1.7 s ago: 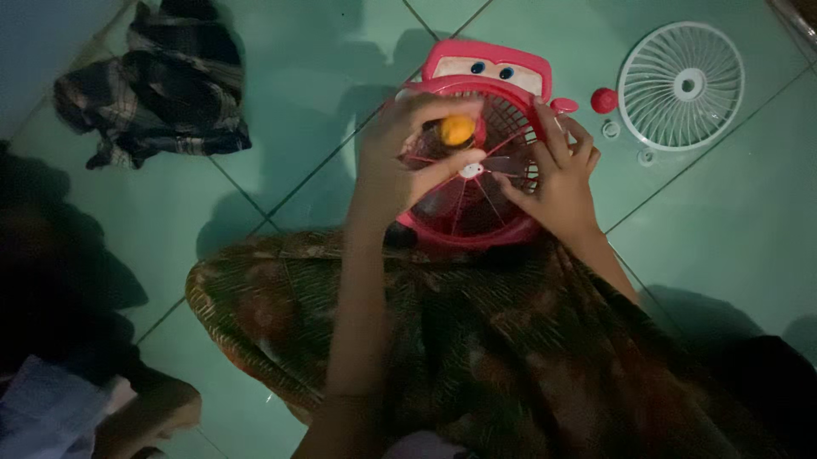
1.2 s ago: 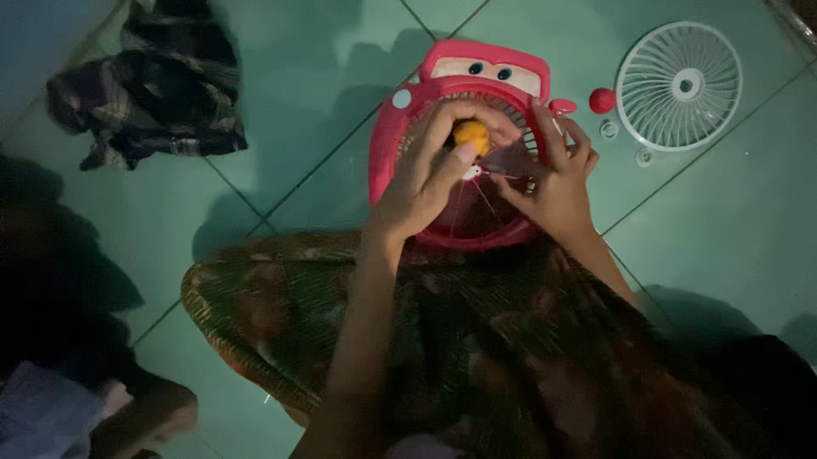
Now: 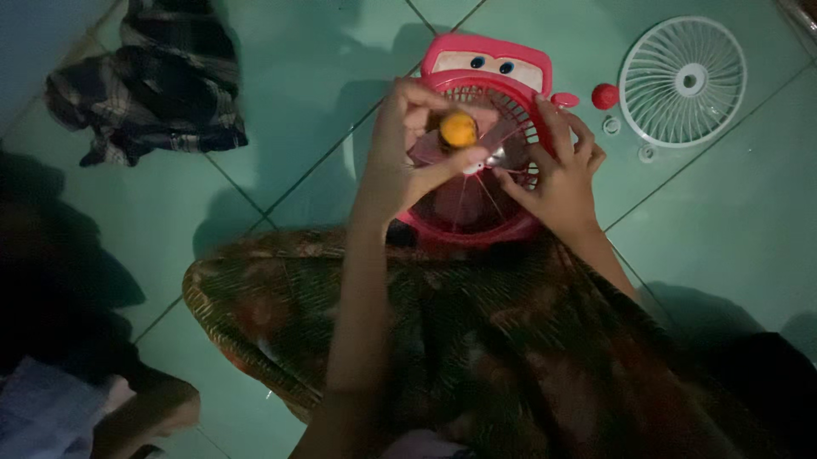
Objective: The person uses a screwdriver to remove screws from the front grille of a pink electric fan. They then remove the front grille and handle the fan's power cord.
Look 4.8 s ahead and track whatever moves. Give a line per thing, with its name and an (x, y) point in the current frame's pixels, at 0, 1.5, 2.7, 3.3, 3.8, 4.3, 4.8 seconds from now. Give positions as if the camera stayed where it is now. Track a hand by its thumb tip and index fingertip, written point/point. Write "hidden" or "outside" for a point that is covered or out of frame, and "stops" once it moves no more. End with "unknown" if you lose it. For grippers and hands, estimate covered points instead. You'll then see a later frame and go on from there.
black and orange screwdriver: (458, 131) (441, 141) (404, 133) (463, 131) (474, 138) (494, 144) (498, 141)
left hand: (476, 156)/(445, 114) (492, 136)/(453, 107) (416, 131)/(411, 107) (472, 151)/(466, 107) (492, 162)/(445, 134) (455, 181)/(437, 136) (452, 174)/(442, 155)
right hand: (501, 180)/(528, 165) (520, 165)/(535, 165) (474, 177)/(484, 154) (487, 176)/(499, 138) (474, 210)/(497, 119) (450, 155)/(499, 107) (484, 155)/(484, 140)

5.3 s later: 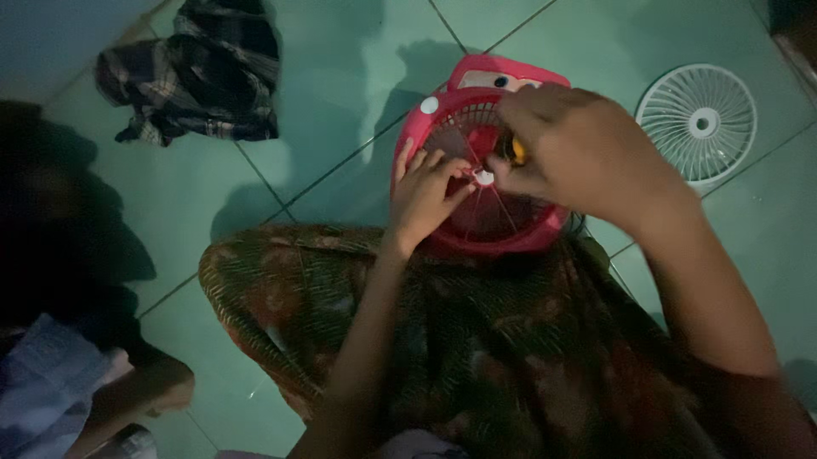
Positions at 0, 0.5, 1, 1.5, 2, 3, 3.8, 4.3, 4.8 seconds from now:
black and orange screwdriver: (513, 150) (506, 161) (540, 143) (604, 143) (650, 199) (631, 200) (606, 185) (692, 205) (647, 216)
small white plastic hub: (485, 177) (485, 177) (485, 177) (485, 177) (490, 179) (497, 174) (522, 184) stops
left hand: (472, 186)/(462, 166) (475, 183)/(464, 174) (472, 184)/(466, 177) (474, 184)/(467, 171) (484, 189)/(486, 173) (488, 184)/(495, 158) (514, 195)/(521, 171) (515, 196)/(517, 173) (521, 197)/(525, 172)
right hand: (491, 167)/(517, 124) (498, 191)/(515, 124) (520, 161)/(540, 119) (616, 136)/(621, 129) (705, 174)/(668, 191) (676, 178)/(658, 181) (566, 177)/(587, 167) (760, 204)/(702, 203) (689, 211)/(657, 201)

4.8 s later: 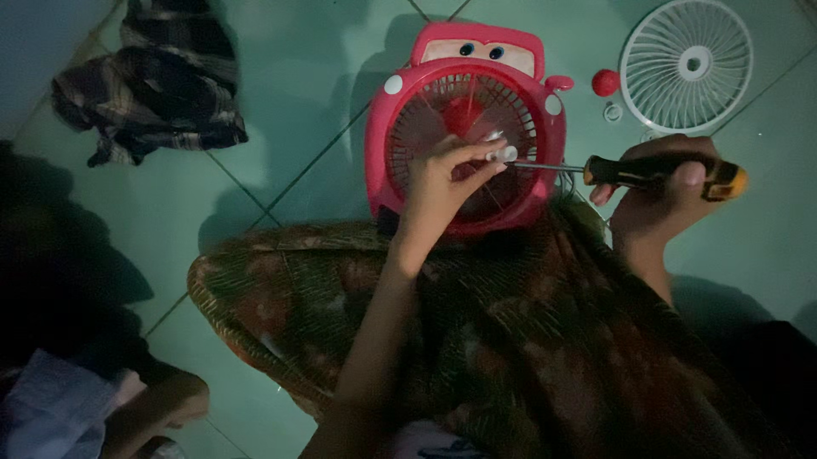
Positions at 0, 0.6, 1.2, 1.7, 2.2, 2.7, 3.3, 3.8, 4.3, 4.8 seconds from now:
black and orange screwdriver: (638, 172) (626, 169) (629, 164) (638, 163) (641, 163) (646, 161) (639, 151) (633, 117) (667, 147) (769, 190)
small white plastic hub: (506, 154) (508, 157) (515, 166) (519, 164) (521, 167) (525, 168) (518, 163) (502, 144) (495, 137) (608, 108)
left hand: (500, 165)/(501, 137) (501, 168)/(501, 145) (507, 173)/(512, 146) (509, 172)/(514, 146) (509, 173)/(516, 152) (509, 173)/(515, 156) (503, 166)/(511, 149) (491, 151)/(495, 124) (488, 143)/(487, 120) (583, 106)/(589, 92)
right hand: (684, 163)/(649, 153) (677, 170)/(640, 160) (678, 145)/(644, 150) (703, 150)/(653, 154) (704, 150)/(654, 155) (722, 144)/(658, 154) (691, 127)/(652, 145) (692, 101)/(645, 111) (721, 134)/(685, 137) outside/(768, 196)

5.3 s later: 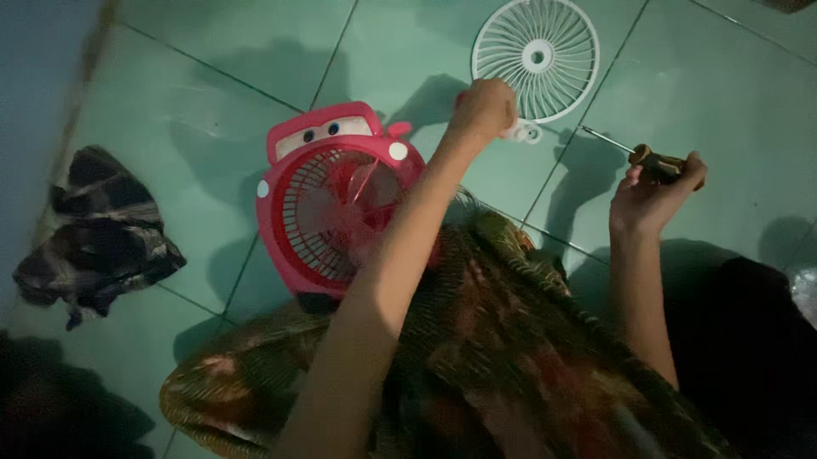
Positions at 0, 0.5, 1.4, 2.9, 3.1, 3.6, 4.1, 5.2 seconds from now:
black and orange screwdriver: (651, 161) (645, 163) (614, 162) (661, 173) (655, 174) (650, 174) (649, 171) (625, 167)
left hand: (501, 119)/(503, 117) (515, 105)/(522, 90) (537, 150)/(538, 141) (534, 137)/(542, 121) (527, 140)/(531, 123) (521, 144)/(518, 127) (527, 150)/(521, 129) (499, 132)/(509, 118)
right hand: (701, 153)/(668, 158) (690, 156)/(652, 160) (658, 150)/(620, 154) (707, 167)/(678, 176) (705, 169)/(677, 173) (693, 168)/(667, 175) (690, 164)/(660, 170) (664, 163)/(646, 166)

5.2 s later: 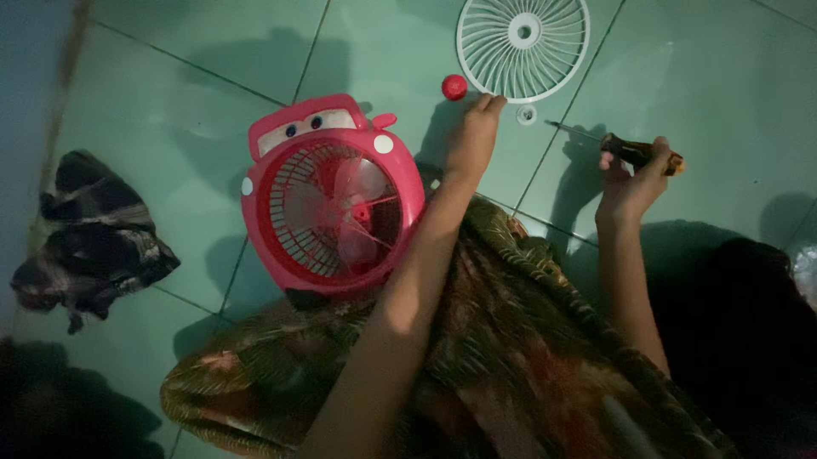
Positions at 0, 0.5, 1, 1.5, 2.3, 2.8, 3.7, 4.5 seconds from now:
black and orange screwdriver: (623, 149) (595, 146) (600, 144) (544, 149) (436, 138) (398, 161) (386, 247) (446, 205)
pink car-shaped fan: (332, 200) (332, 200) (332, 200) (332, 200) (332, 200) (325, 201) (280, 203) (266, 210)
small white plastic hub: hidden hidden (493, 110) (462, 131) stops
left hand: (491, 119)/(501, 104) (498, 118)/(500, 110) (479, 121)/(491, 96) (343, 188)/(331, 176) (213, 228)/(183, 228) (233, 220)/(216, 207) (219, 251)/(170, 244) (166, 296)/(201, 257)
right hand: (663, 143)/(645, 147) (623, 136)/(608, 146) (638, 135)/(624, 142) (584, 143)/(562, 150) (401, 149)/(403, 130) (367, 185)/(392, 170) (364, 239)/(349, 215) (407, 212)/(400, 181)

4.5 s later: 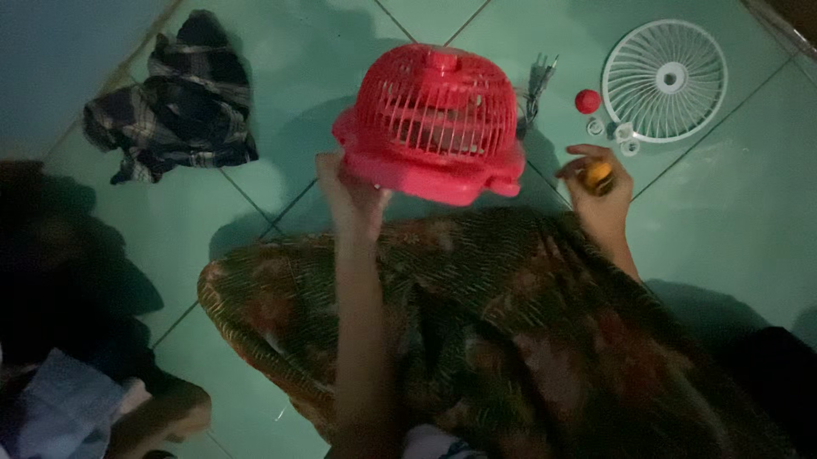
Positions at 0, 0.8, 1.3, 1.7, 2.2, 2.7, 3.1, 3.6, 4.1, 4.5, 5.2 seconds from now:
black and orange screwdriver: (597, 179) (588, 25) (585, 138) (541, 148) (511, 145) (494, 142) (499, 144) (493, 148) (501, 153) (502, 147) (495, 148)
pink car-shaped fan: (431, 124) (404, 136) (434, 83) (441, 81) (439, 85) stops
power cord with plug: (535, 89) (520, 25) (535, 25) (535, 25) (535, 25) hidden hidden hidden hidden hidden hidden
left hand: (334, 145)/(360, 135) (336, 168)/(334, 144) (376, 134)/(362, 117) (466, 162)/(397, 112) (470, 163)/(397, 118) (470, 162)/(400, 120) (462, 157)/(400, 121) (455, 153)/(399, 119) stops
right hand: (558, 173)/(564, 146) (563, 39)/(578, 18) (591, 112)/(581, 125) (522, 146)/(545, 138) (487, 143)/(509, 134) (481, 146)/(493, 124) (509, 154)/(506, 119) (484, 141)/(503, 127) (506, 165)/(517, 143) (494, 150)/(517, 124) (493, 144)/(511, 125)

